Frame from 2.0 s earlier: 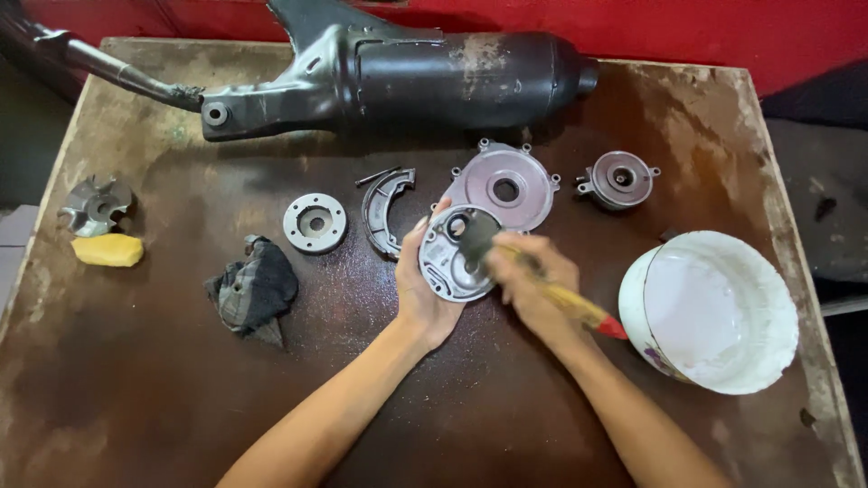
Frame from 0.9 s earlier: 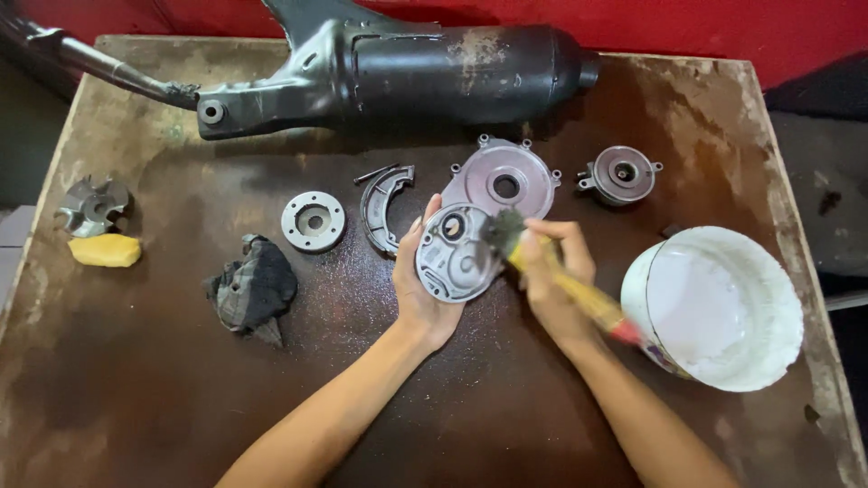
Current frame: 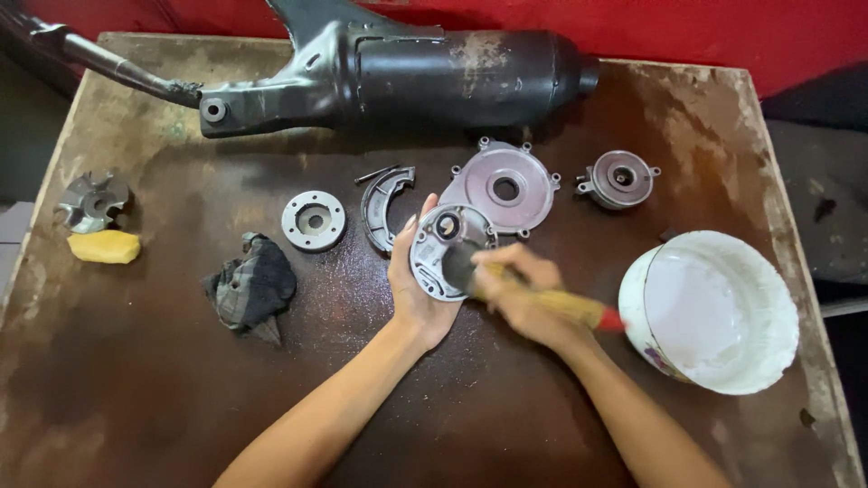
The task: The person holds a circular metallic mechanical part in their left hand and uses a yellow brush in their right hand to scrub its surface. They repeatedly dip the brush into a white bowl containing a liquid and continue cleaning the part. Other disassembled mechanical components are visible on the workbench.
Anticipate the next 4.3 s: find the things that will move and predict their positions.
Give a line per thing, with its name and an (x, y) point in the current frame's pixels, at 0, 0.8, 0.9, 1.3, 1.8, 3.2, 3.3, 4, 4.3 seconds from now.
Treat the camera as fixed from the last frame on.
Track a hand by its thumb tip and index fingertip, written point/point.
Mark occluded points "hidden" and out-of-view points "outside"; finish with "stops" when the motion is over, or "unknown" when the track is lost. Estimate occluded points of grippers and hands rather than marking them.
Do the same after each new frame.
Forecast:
yellow paintbrush with red tip: (534, 296) (538, 296) (552, 282) (549, 286) (554, 284) (547, 290) (550, 285) (539, 296) (538, 293)
right hand: (485, 275)/(477, 262) (482, 278)/(478, 265) (505, 254)/(500, 246) (503, 259)/(499, 242) (509, 247)/(510, 232) (500, 261)/(494, 246) (506, 254)/(500, 236) (491, 271)/(483, 262) (483, 281)/(472, 266)

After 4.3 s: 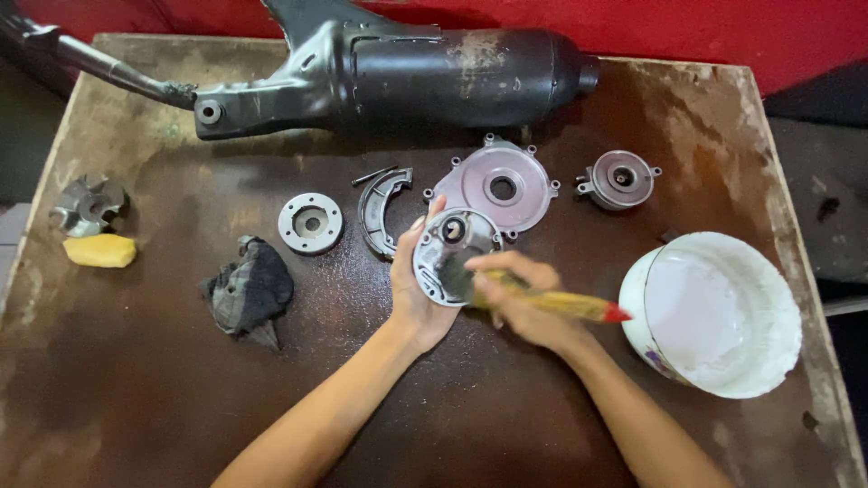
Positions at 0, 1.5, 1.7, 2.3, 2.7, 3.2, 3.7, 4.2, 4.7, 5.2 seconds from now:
yellow paintbrush with red tip: (536, 297) (556, 287) (554, 286) (557, 281) (541, 302) (562, 284) (560, 276) (537, 293) (542, 292) (559, 279)
right hand: (481, 284)/(470, 268) (512, 250)/(502, 241) (504, 255)/(495, 248) (513, 249)/(514, 245) (485, 283)/(493, 274) (518, 250)/(521, 249) (515, 246)/(517, 247) (488, 278)/(488, 276) (490, 271)/(495, 269) (517, 245)/(517, 243)

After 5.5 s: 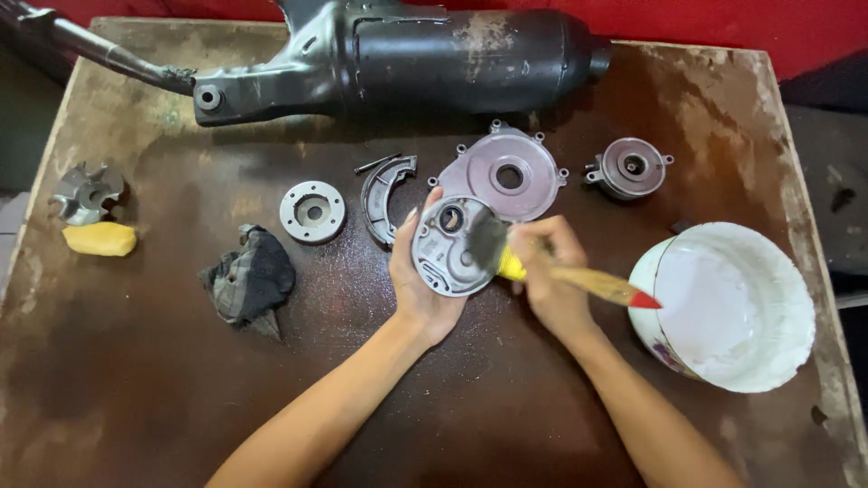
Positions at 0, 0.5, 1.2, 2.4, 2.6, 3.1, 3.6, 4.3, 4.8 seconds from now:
yellow paintbrush with red tip: (562, 274) (569, 265) (544, 288) (544, 286) (562, 272) (567, 267) (545, 280) (566, 266) (565, 266)
right hand: (515, 240)/(516, 240) (525, 232)/(519, 233) (501, 261)/(500, 256) (487, 272)/(489, 269) (517, 238)/(520, 235) (524, 233)/(521, 236) (493, 267)/(492, 267) (524, 233)/(524, 234) (520, 239)/(518, 240)

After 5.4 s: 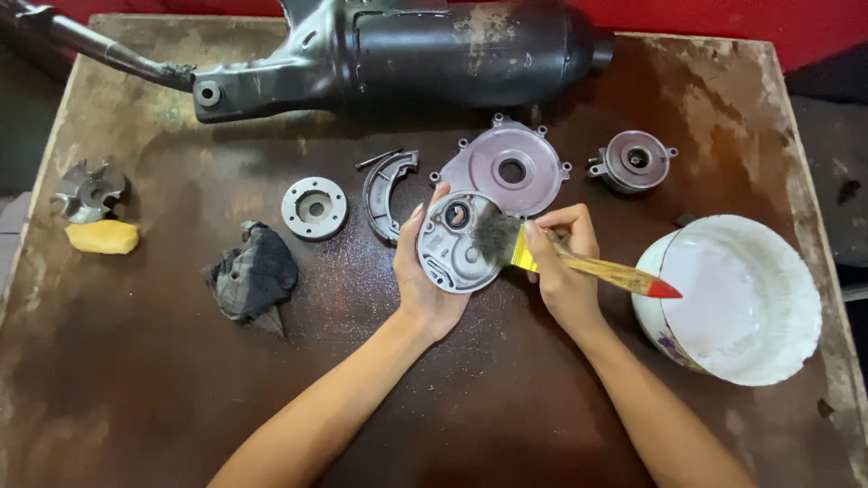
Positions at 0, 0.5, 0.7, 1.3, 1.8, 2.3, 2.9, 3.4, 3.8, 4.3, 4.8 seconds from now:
yellow paintbrush with red tip: (575, 263) (555, 264) (548, 278) (545, 278) (564, 268) (577, 259) (575, 256) (563, 259) (567, 265) (571, 258) (545, 272)
right hand: (529, 228)/(540, 228) (512, 243)/(516, 244) (494, 265)/(503, 265) (490, 268)/(494, 265) (518, 240)/(520, 237) (535, 225)/(538, 228) (534, 224)/(535, 228) (518, 234)/(520, 237) (527, 229)/(528, 233) (527, 224)/(524, 225) (495, 257)/(488, 259)

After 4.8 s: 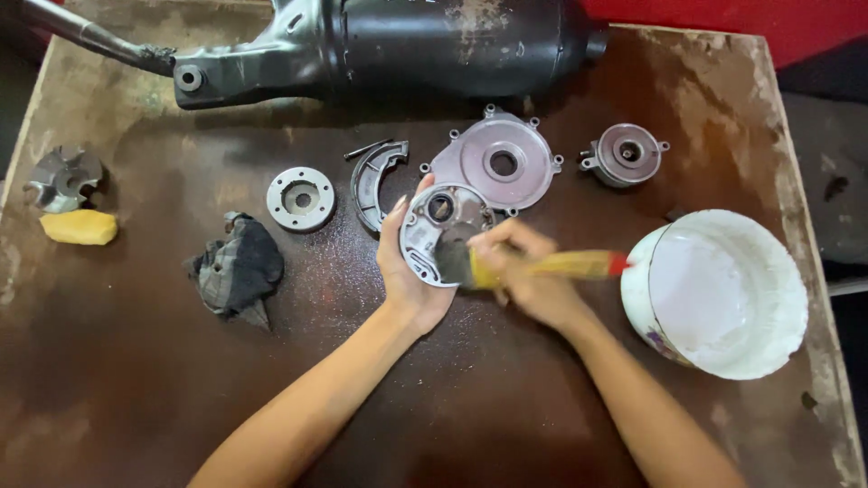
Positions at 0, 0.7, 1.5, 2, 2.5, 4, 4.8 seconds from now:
yellow paintbrush with red tip: (533, 266) (560, 250) (545, 257) (528, 276) (534, 268) (537, 270) (539, 276)
right hand: (483, 251)/(476, 254) (520, 216)/(516, 214) (499, 235)/(493, 233) (470, 271)/(475, 254) (480, 253)/(484, 232) (479, 257)/(477, 248) (477, 262)/(480, 251)

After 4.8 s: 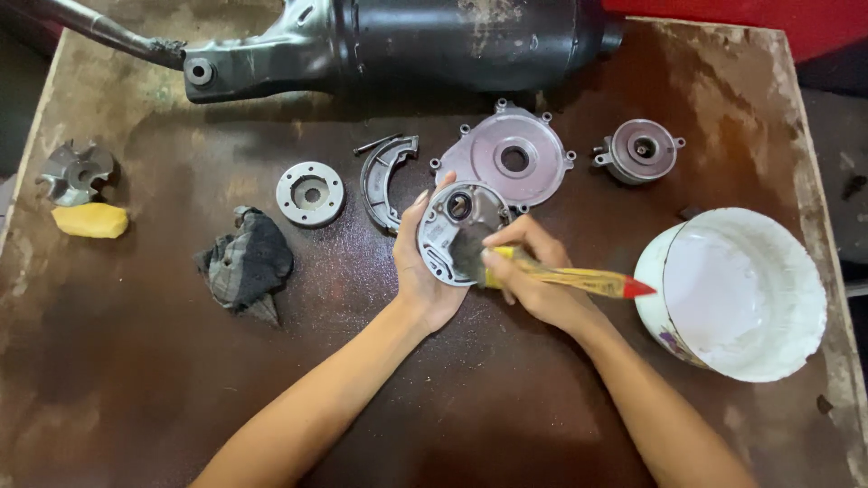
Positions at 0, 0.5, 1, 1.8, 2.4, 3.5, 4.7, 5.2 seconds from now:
yellow paintbrush with red tip: (551, 274) (571, 259) (573, 250) (574, 249) (582, 246) (582, 248) (574, 258) (581, 244)
right hand: (488, 258)/(491, 247) (517, 226)/(528, 223) (522, 218)/(527, 212) (521, 222)/(526, 221) (534, 218)/(535, 218) (529, 222)/(531, 221) (522, 223)/(529, 225) (538, 217)/(541, 211)

